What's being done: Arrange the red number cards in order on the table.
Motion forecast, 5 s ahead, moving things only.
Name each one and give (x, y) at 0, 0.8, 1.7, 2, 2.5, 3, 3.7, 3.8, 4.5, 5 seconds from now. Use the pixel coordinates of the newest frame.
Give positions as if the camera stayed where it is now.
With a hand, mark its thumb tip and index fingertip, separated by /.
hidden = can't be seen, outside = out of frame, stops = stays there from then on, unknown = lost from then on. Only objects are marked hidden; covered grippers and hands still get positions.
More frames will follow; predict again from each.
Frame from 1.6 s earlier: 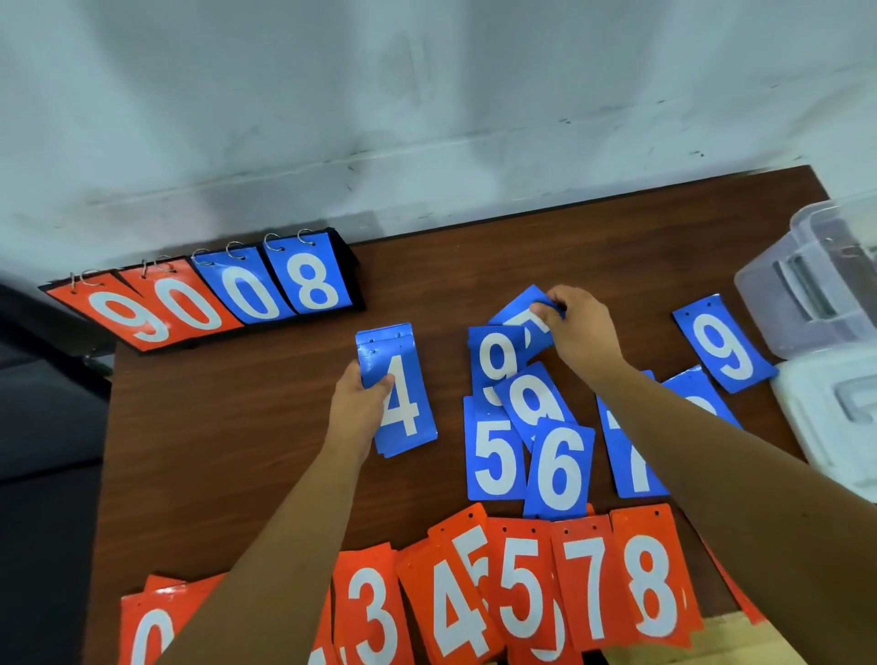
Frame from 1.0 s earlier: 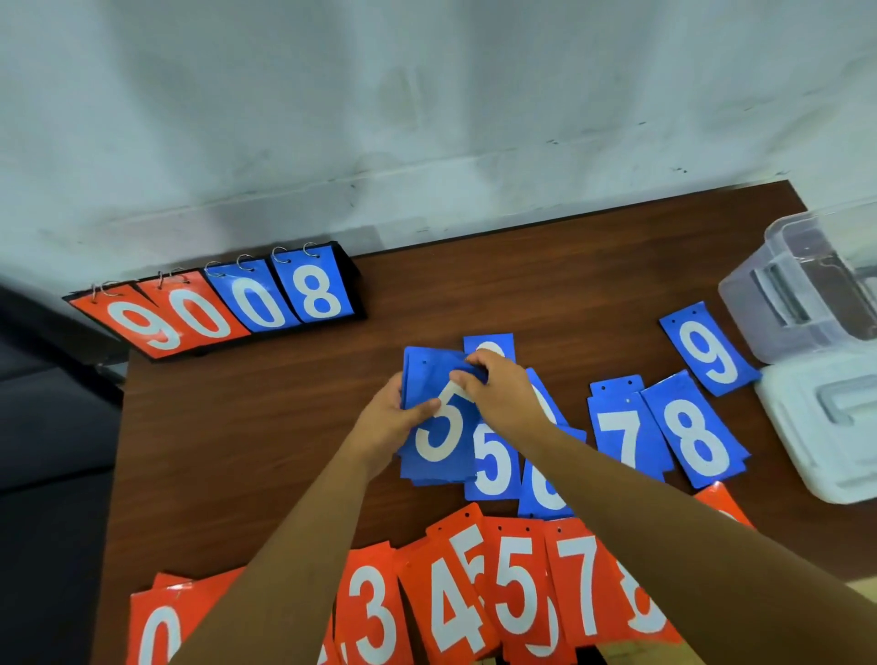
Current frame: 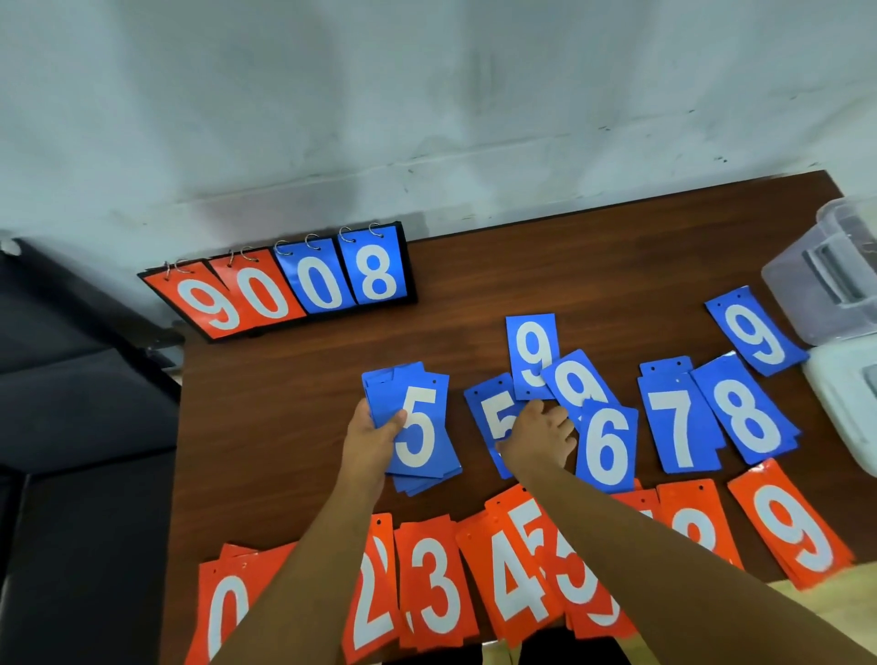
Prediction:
stack of blue number cards: (412, 428) (456, 417) (505, 393) (505, 383) (505, 377) (493, 387) (517, 418) (523, 421) (558, 421) (562, 401)
blue 5 card: (499, 422) (469, 410) (507, 391) (507, 381) hidden hidden hidden hidden hidden hidden
blue 6 card: (607, 447) (607, 447) (609, 436) (580, 377) (508, 365) (494, 374) (519, 390) hidden hidden hidden
blue 6 or 9 card: (580, 388) (580, 388) (580, 388) (580, 388) (590, 394) (583, 397) (564, 417) (560, 410) (564, 414) (566, 398)
blue 7 cards: (680, 418) (680, 418) (680, 418) (680, 418) (680, 418) (680, 418) (680, 418) (680, 418) (680, 418) (678, 394)
left hand: (408, 407)/(390, 400) (439, 391)/(442, 384) (503, 366)/(486, 359) (499, 357)/(496, 348) (506, 355)/(492, 345) (493, 364)/(477, 356) (529, 386)/(517, 375) (539, 397)/(526, 379) (567, 393)/(552, 383) (565, 380)/(551, 366)
right hand: (499, 442)/(539, 407) (479, 405)/(495, 403) (616, 397)/(620, 391) (586, 340)/(583, 337) (583, 369)/(602, 360) (599, 382)/(601, 380) (549, 384)/(543, 380) (549, 380)/(547, 364) (585, 388)/(593, 370) (656, 400)/(656, 388)

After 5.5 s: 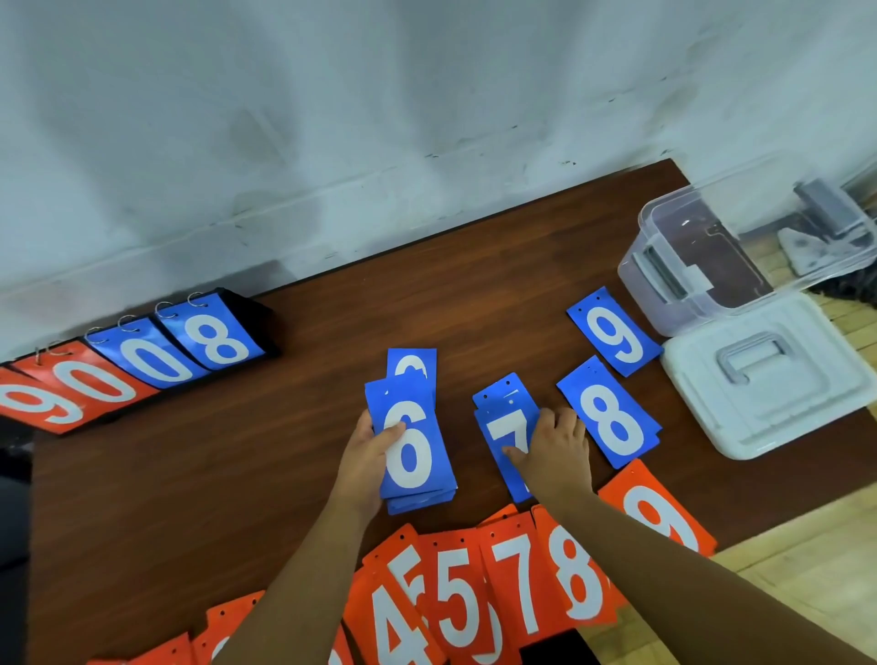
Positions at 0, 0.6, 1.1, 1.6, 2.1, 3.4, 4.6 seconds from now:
stack of blue number cards: (410, 444) (388, 448) (429, 427) (451, 419) (432, 425) (405, 413) (481, 395)
blue 6 or 9 card: (408, 441) (374, 443) hidden hidden hidden hidden hidden
blue 6 or 9 card: (412, 366) (412, 366) (412, 366) (412, 366) (412, 366) (487, 371) (485, 384)
blue 7 cards: (511, 435) (448, 428) (428, 433) (456, 424) hidden hidden hidden
blue 8 cards: (610, 414) (610, 414) (610, 414) (583, 413) (462, 417) (409, 415) hidden
blue 9 card: (614, 332) (614, 332) (614, 332) (614, 332) (614, 332) (614, 332) (552, 349)
left hand: (407, 422)/(398, 408) (383, 422)/(374, 411) (422, 399)/(409, 390) (445, 392)/(418, 386) (416, 392)/(417, 389) (392, 389)/(385, 382) (469, 373)/(462, 369)
right hand: (507, 444)/(544, 406) (461, 411)/(462, 407) (461, 408)/(468, 398) (578, 421)/(620, 395) (470, 398)/(479, 396) (505, 358)/(510, 360) (557, 339)/(553, 338)

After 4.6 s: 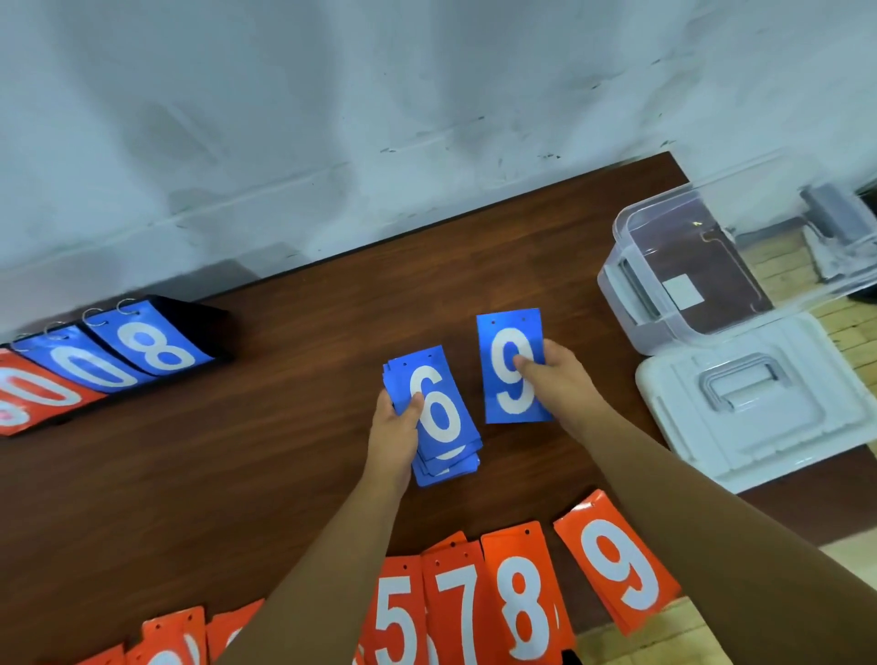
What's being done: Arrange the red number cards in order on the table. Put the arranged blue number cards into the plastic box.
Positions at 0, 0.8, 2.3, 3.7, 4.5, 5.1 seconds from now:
stack of blue number cards: (433, 414) (443, 389) (482, 358) (614, 317) (636, 306) (636, 283)
blue 9 card: (514, 366) hidden (467, 376) hidden hidden hidden
left hand: (421, 390)/(416, 385) (435, 383)/(412, 367) (434, 323)/(443, 306) (643, 256)/(613, 243) (596, 255)/(556, 241) (200, 513)/(180, 503)
right hand: (516, 357)/(514, 356) (473, 386)/(459, 362) (499, 370)/(491, 380) (661, 286)/(663, 280) (695, 234)/(703, 235) (322, 373)/(344, 347)

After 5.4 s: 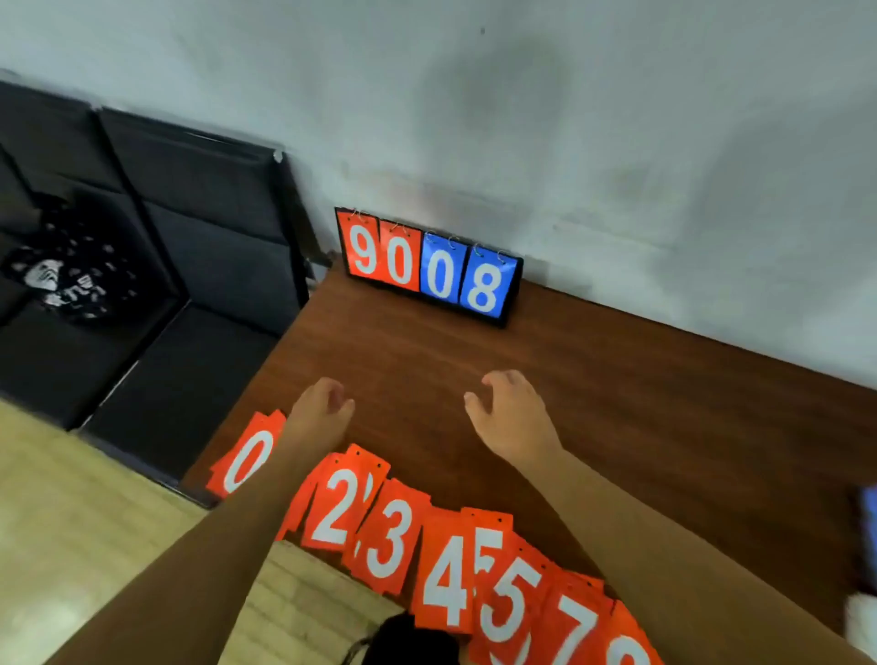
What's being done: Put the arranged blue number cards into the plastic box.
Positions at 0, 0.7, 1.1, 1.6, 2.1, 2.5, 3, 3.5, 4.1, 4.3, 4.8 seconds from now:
red 0 cards: (248, 458) (260, 451) (236, 439) (217, 410) (236, 407) hidden hidden hidden hidden hidden hidden
red 1 cards: (299, 500) (299, 500) (287, 485) (295, 475) (264, 424) (297, 423) (288, 432) (271, 430) hidden hidden hidden
red 2 cards: (338, 503) (338, 503) (338, 503) (338, 503) (338, 503) (338, 503) (332, 467) (327, 472) (321, 466) (336, 464) (319, 451)
red 3 cards: (388, 536) (388, 536) (388, 536) (388, 536) (388, 536) (388, 536) (388, 536) (388, 536) (388, 536) (392, 521) (361, 517)
left hand: (351, 402)/(342, 392) (268, 452)/(236, 431) (238, 428)/(223, 415) (223, 402)/(231, 395) (250, 398)/(263, 379) (294, 408)/(303, 393) (286, 422)/(291, 408) (273, 413)/(277, 399) (332, 445)/(344, 430) (340, 446)/(352, 432) (323, 430)/(332, 416)
right hand: (470, 392)/(484, 380) (304, 474)/(305, 443) (313, 461)/(301, 438) (295, 462)/(319, 431) (277, 408)/(285, 396) (293, 421)/(311, 408) (307, 490)/(332, 470) (337, 470)/(358, 461) (337, 464)/(369, 459) (373, 515)/(399, 511) (355, 504)/(393, 511)

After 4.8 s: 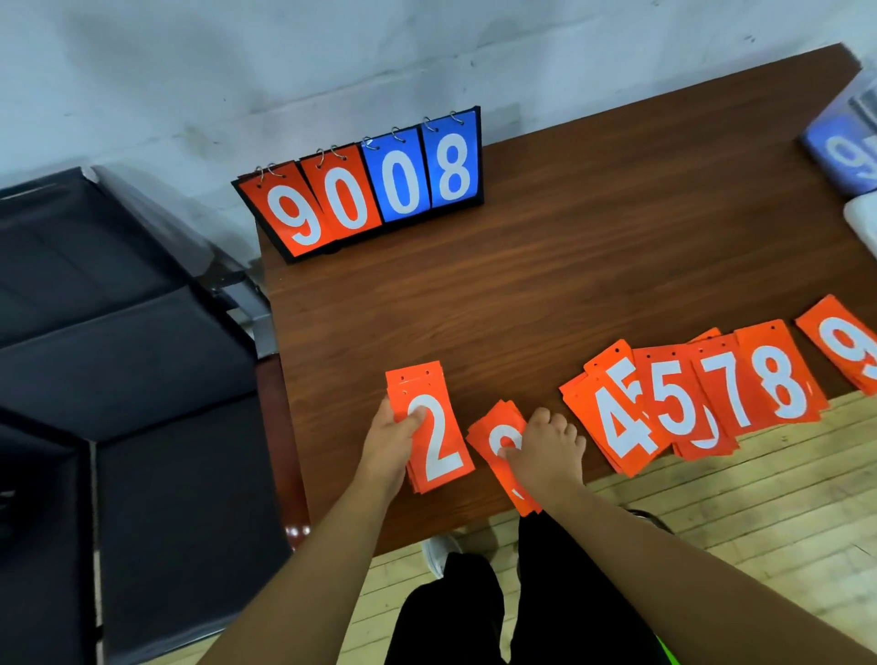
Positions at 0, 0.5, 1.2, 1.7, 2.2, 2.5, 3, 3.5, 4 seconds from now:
red 2 cards: (430, 429) (422, 430) (372, 456) (373, 452) (392, 446) (387, 440) (408, 418) hidden hidden
red 3 cards: (508, 450) (509, 452) (474, 451) (484, 393) (443, 406) (443, 404) (456, 391) (474, 377) (509, 383)
left hand: (420, 408)/(410, 393) (409, 410)/(399, 394) (362, 433)/(354, 422) (371, 429)/(370, 410) (390, 419)/(383, 408) (382, 413)/(375, 404) (426, 372)/(409, 356) (454, 351)/(448, 334) (494, 367)/(476, 345)
right hand: (504, 441)/(536, 418) (510, 435)/(524, 429) (477, 435)/(495, 435) (482, 379)/(495, 375) (449, 393)/(470, 390) (462, 401)/(473, 392) (469, 387)/(473, 383) (486, 380)/(496, 364) (574, 434)/(592, 407)

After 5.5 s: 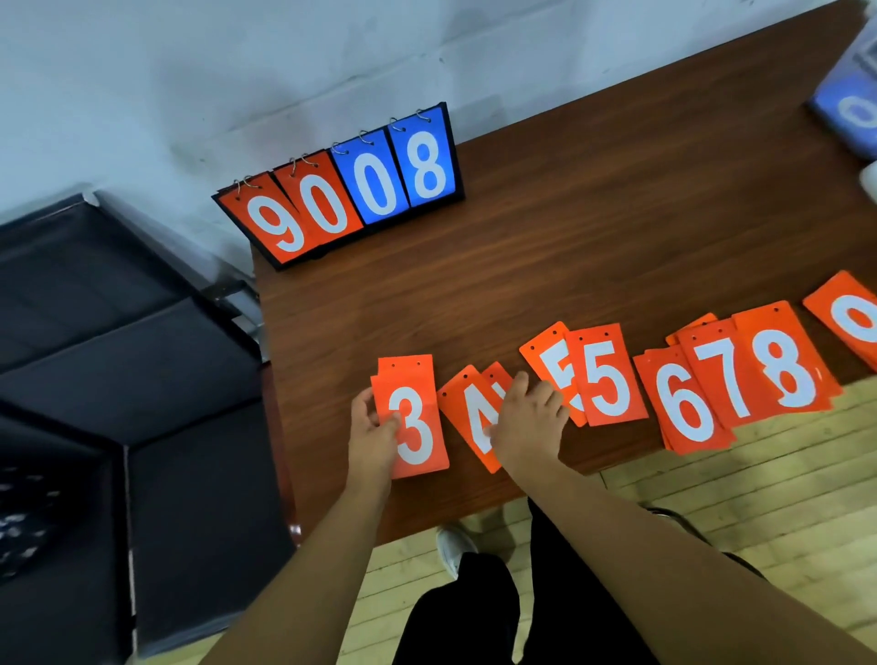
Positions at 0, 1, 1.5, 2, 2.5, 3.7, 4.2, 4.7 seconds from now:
red 4 cards: (478, 415) (475, 384) (450, 384) (433, 396) hidden hidden hidden hidden
red 5 cards: (603, 376) (598, 362) (537, 364) (516, 377) (461, 389) (588, 327) (545, 341) hidden
red 6 cards: (682, 400) (682, 400) (682, 400) (682, 400) (682, 400) (637, 370) (606, 380) (587, 336)
left hand: (397, 409)/(374, 392) (463, 362)/(445, 351) (438, 363)/(422, 355) (418, 375)/(401, 368) (426, 359)/(431, 353) (557, 324)/(540, 315) (517, 336)/(501, 328) (543, 314)/(543, 304)
right hand: (484, 426)/(523, 378) (560, 385)/(579, 364) (537, 389)/(574, 356) (528, 391)/(551, 368) (480, 381)/(490, 365) (610, 406)/(614, 377) (608, 394)/(635, 367) (595, 325)/(607, 320)

